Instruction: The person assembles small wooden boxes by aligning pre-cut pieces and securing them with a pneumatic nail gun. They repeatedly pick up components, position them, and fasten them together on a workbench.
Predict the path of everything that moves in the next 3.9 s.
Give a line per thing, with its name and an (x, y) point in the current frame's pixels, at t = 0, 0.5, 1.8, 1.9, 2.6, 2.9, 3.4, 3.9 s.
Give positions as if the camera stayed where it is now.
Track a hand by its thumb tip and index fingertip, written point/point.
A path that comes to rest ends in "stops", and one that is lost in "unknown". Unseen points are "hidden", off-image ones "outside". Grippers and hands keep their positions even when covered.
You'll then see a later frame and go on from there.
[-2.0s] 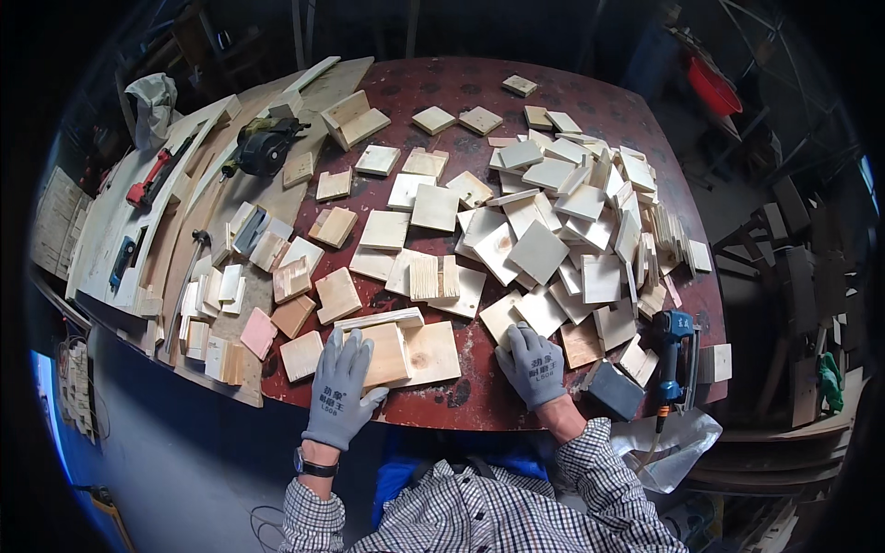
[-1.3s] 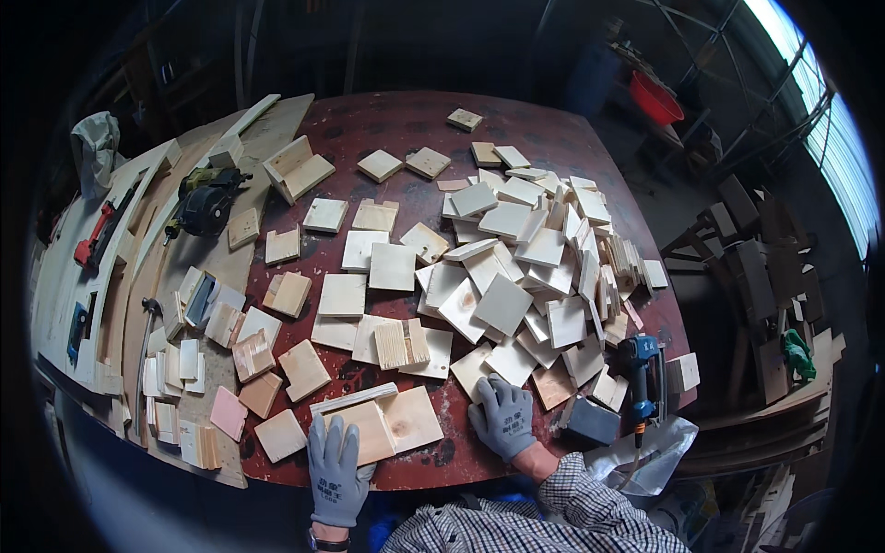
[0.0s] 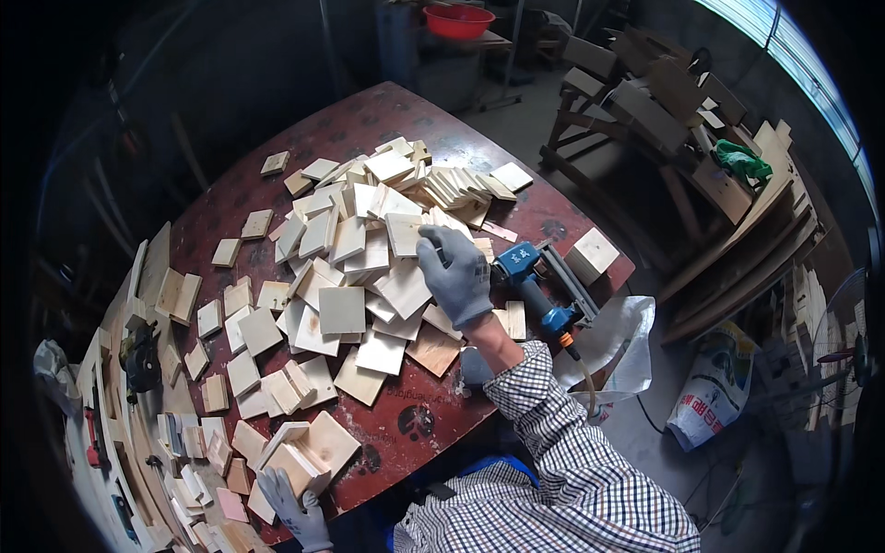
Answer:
tan square wooden block: (286, 471) (286, 471) (268, 486) (259, 502) (274, 525) outside outside (298, 541)
thin pale plywood square: hidden hidden (461, 194) (465, 194) (345, 426) (304, 443) (309, 452) (302, 457)
left hand: (309, 490)/(278, 470) (316, 490)/(287, 469) (288, 511)/(260, 492) (277, 529)/(252, 510) (275, 552)/(281, 532) outside outside outside/(302, 545)
right hand: (424, 245)/(426, 234) (447, 198)/(467, 178) (465, 200)/(474, 200) (470, 193)/(478, 193) (354, 398)/(362, 404) (318, 439)/(328, 440) (322, 449)/(334, 453) (334, 476)/(329, 425)

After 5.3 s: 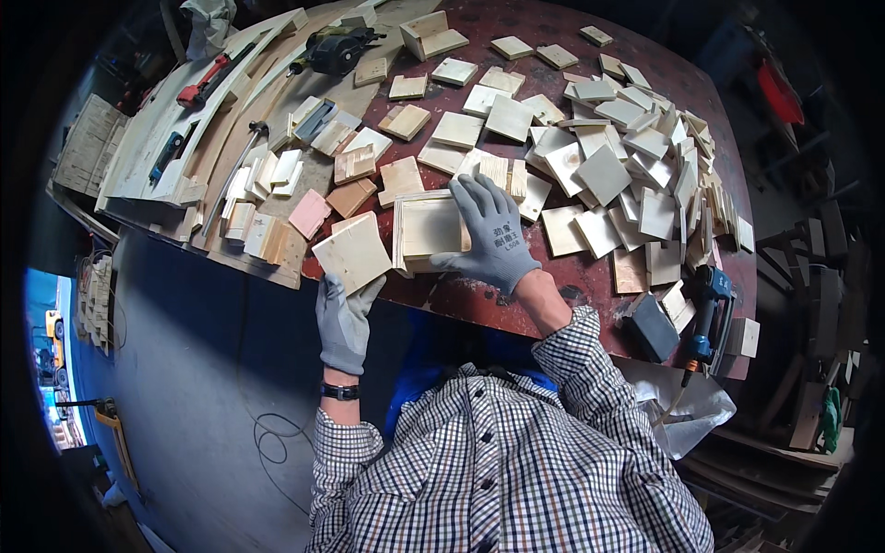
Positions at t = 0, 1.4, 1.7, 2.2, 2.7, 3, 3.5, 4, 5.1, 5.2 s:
tan square wooden block: (353, 254) (404, 256) (407, 253) (411, 248) (419, 244) (388, 236) (420, 241) (414, 235) (385, 266) (391, 264)
thin pale plywood square: (433, 225) (429, 241) (437, 237) (427, 241) (433, 237) (405, 227) (444, 225) (449, 223) (681, 215) (681, 215)
left hand: (328, 276)/(340, 253) (406, 279)/(408, 216) unknown
right hand: (437, 257)/(458, 187) (442, 294)/(450, 255) (444, 289)/(455, 249) (445, 289)/(450, 247) (447, 286)/(451, 248) (447, 281)/(471, 240) (443, 266)/(459, 226) (465, 228)/(461, 220) (704, 228)/(722, 225) (707, 225)/(725, 221)

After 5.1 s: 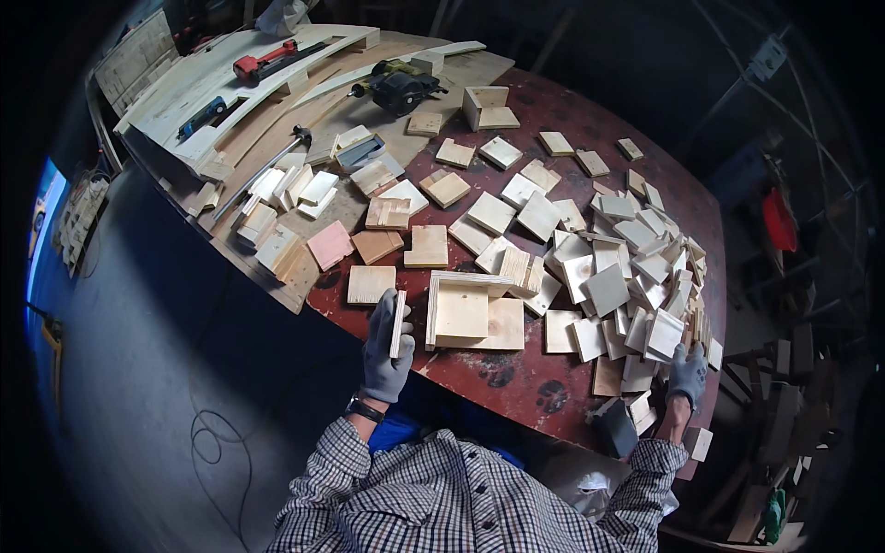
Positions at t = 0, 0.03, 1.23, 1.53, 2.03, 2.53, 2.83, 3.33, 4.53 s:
tan square wooden block: (398, 324) (404, 323) (405, 334) (406, 332) (404, 336) (400, 308) (411, 305) (396, 302) (463, 307)
wooden block with dark nail holes: (592, 163) (592, 163) (592, 163) (593, 165) (602, 144) (496, 306) (461, 305) (459, 305) hidden
left hand: (412, 334)/(390, 297) (414, 331)/(394, 294) (422, 340)/(406, 315) (421, 351)/(414, 325) (418, 345)/(403, 318) (405, 320)/(396, 294) (420, 322)/(410, 290) (397, 322)/(401, 314) (457, 332)/(462, 281)
right hand: (681, 345)/(696, 344) (684, 343)/(700, 341) (600, 180)/(611, 170) (582, 175)/(608, 163) (633, 136)/(593, 135) (497, 343)/(507, 278) (470, 342)/(463, 298) (480, 339)/(517, 305) (462, 333)/(488, 297)

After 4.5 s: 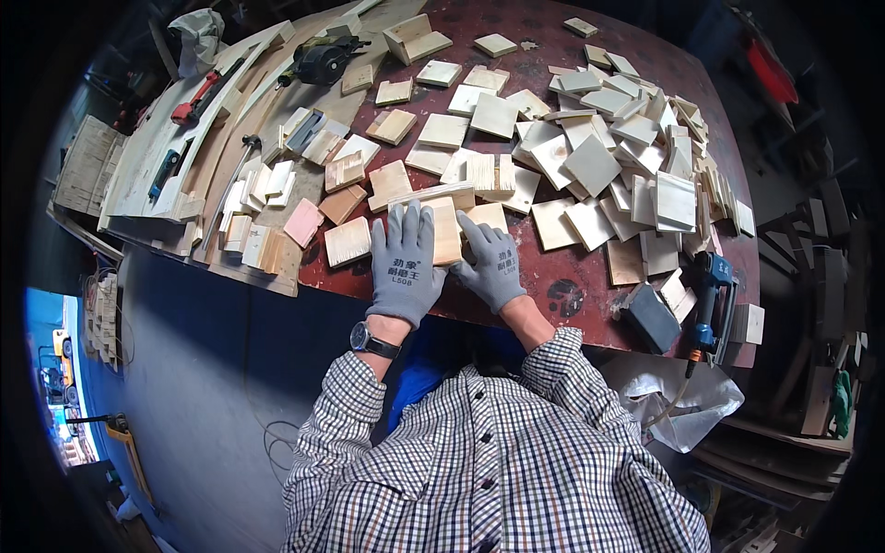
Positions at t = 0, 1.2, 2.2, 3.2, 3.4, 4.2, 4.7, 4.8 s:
tan square wooden block: (434, 231) (430, 213) (354, 208) (372, 215) (371, 216) (416, 210) (431, 215) (430, 217)
left hand: (439, 258)/(422, 205) (432, 245)/(421, 193) (348, 251)/(332, 227) (354, 235)/(359, 222) (356, 238)/(360, 228) (412, 242)/(403, 198) (436, 247)/(426, 197) (431, 245)/(423, 196)
right hand: (447, 258)/(461, 213) (462, 242)/(461, 203) (451, 237)/(466, 196) (455, 253)/(462, 207) (455, 255)/(462, 207) (432, 251)/(467, 196) (440, 258)/(462, 201) (441, 258)/(463, 202)

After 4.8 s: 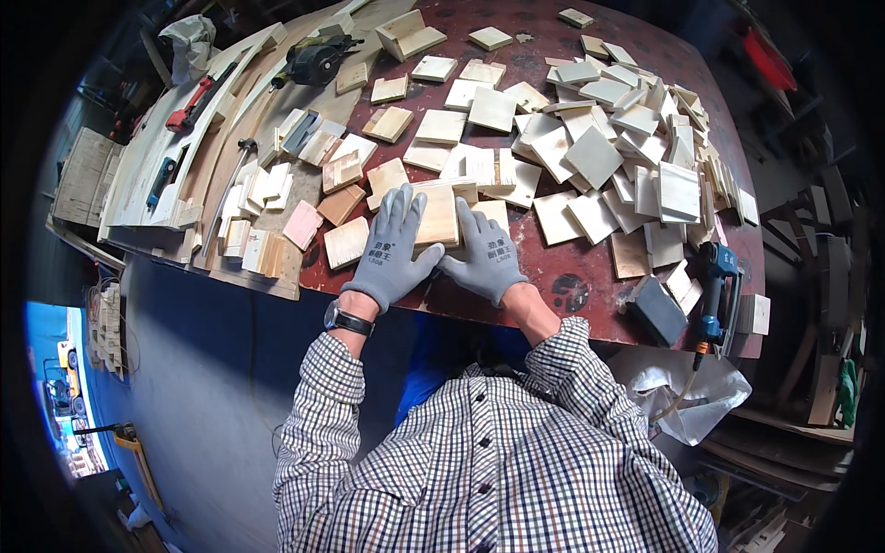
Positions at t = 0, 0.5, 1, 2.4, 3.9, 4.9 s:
tan square wooden block: (430, 216) (432, 215) (433, 213) (436, 215) (531, 244) (493, 207)
wooden block with dark nail holes: hidden hidden hidden hidden (432, 194) (430, 218)
left hand: (433, 244)/(423, 194) (407, 227)/(389, 207) (407, 233)/(403, 202) (425, 252)/(389, 210) (400, 209)/(394, 183) (438, 250)/(386, 198)
right hand: (444, 257)/(464, 200) (453, 244)/(466, 198) (453, 242)/(467, 196) (457, 199)/(477, 165) (539, 253)/(556, 230) (515, 221)/(522, 202)

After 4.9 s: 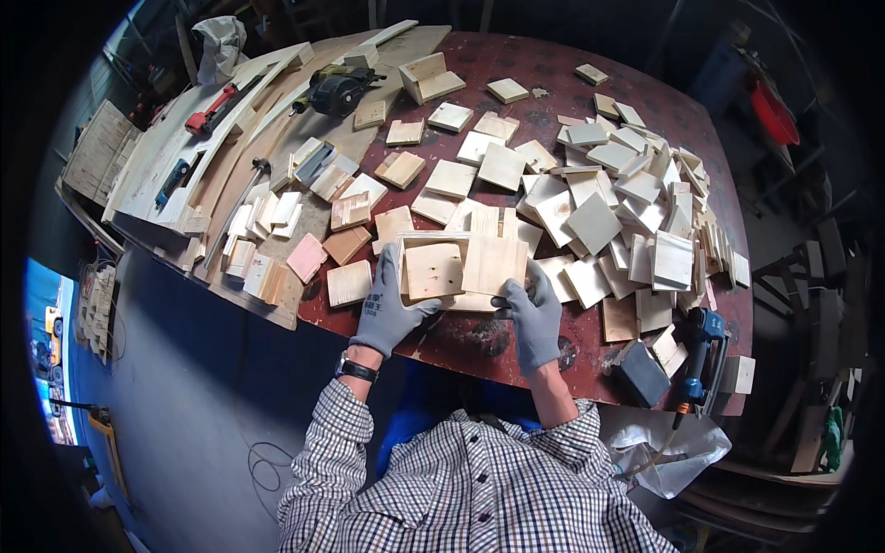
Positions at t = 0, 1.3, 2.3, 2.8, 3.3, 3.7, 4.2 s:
tan square wooden block: (494, 265) (430, 257) (427, 261) (510, 282) (529, 307) stops
wooden block with dark nail holes: (433, 271) hidden hidden (430, 267) (430, 267) (437, 268) (423, 232)
left hand: (436, 300)/(392, 244) (429, 288)/(397, 243) (430, 296)/(392, 248) (436, 297)/(393, 248) (430, 307)/(391, 260) (442, 310)/(436, 255) (405, 244)/(394, 218)
right hand: (513, 281)/(522, 262) (436, 284)/(468, 242) (435, 273)/(451, 251) (529, 288)/(530, 267) (548, 307)/(556, 284) stops

